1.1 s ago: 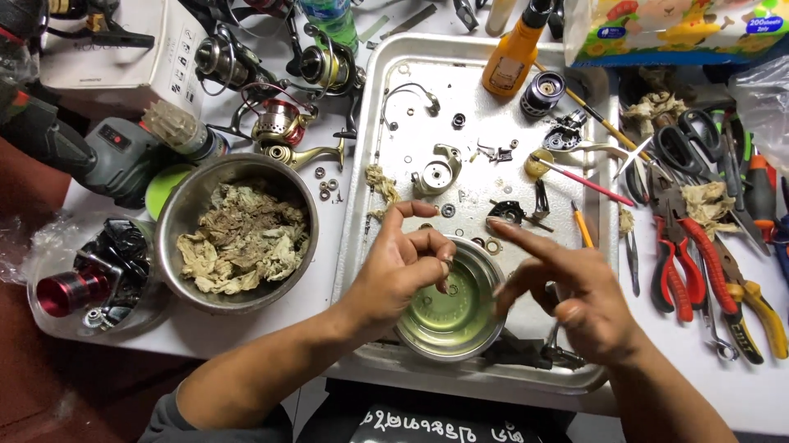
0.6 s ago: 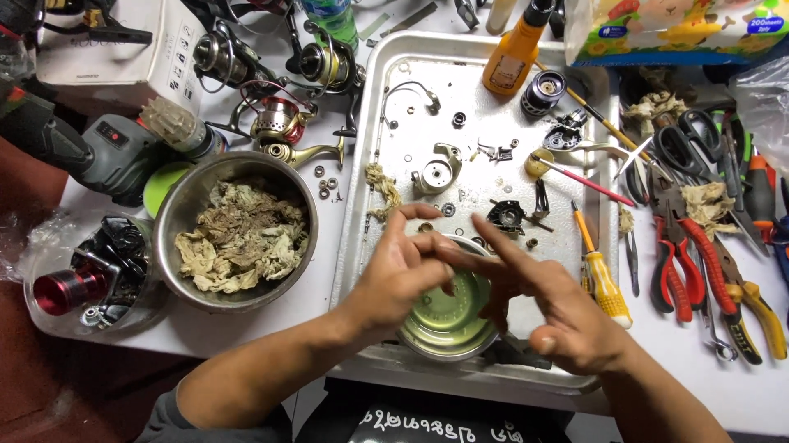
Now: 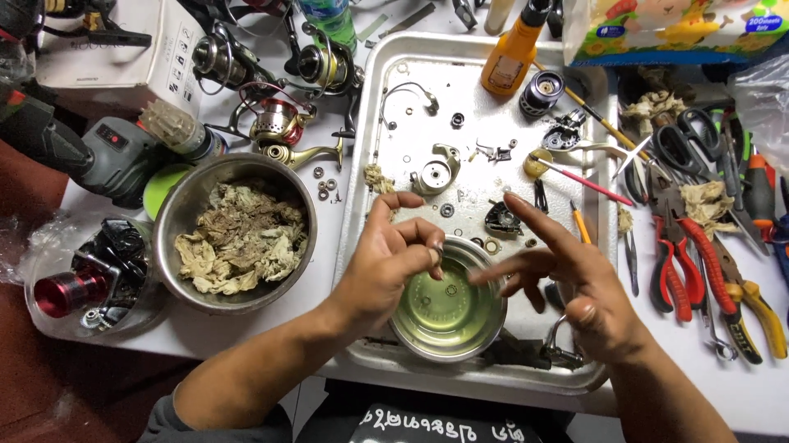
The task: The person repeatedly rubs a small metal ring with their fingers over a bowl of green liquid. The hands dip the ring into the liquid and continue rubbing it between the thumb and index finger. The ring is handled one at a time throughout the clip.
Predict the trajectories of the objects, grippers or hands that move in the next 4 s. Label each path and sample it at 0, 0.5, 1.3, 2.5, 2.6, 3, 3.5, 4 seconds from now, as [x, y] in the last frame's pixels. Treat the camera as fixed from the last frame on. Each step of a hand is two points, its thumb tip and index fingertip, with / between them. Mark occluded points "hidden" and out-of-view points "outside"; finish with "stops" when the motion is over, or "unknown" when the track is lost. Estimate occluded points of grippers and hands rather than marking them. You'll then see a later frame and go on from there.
small metal ring bearing: [439, 252] [445, 256] [442, 257] [469, 268] [467, 271] [449, 288] [449, 288] hidden
left hand: [432, 256]/[421, 206] [441, 267]/[433, 218] [443, 269]/[436, 221] [465, 267]/[444, 211] [463, 265]/[441, 210] [436, 243]/[416, 205] [424, 230]/[413, 203] [426, 237]/[415, 209]
right hand: [577, 305]/[509, 197] [559, 322]/[494, 217] [538, 319]/[476, 224] [468, 274]/[474, 259] [466, 277]/[474, 261] [454, 301]/[456, 277] [473, 272]/[477, 256] [440, 303]/[450, 297]

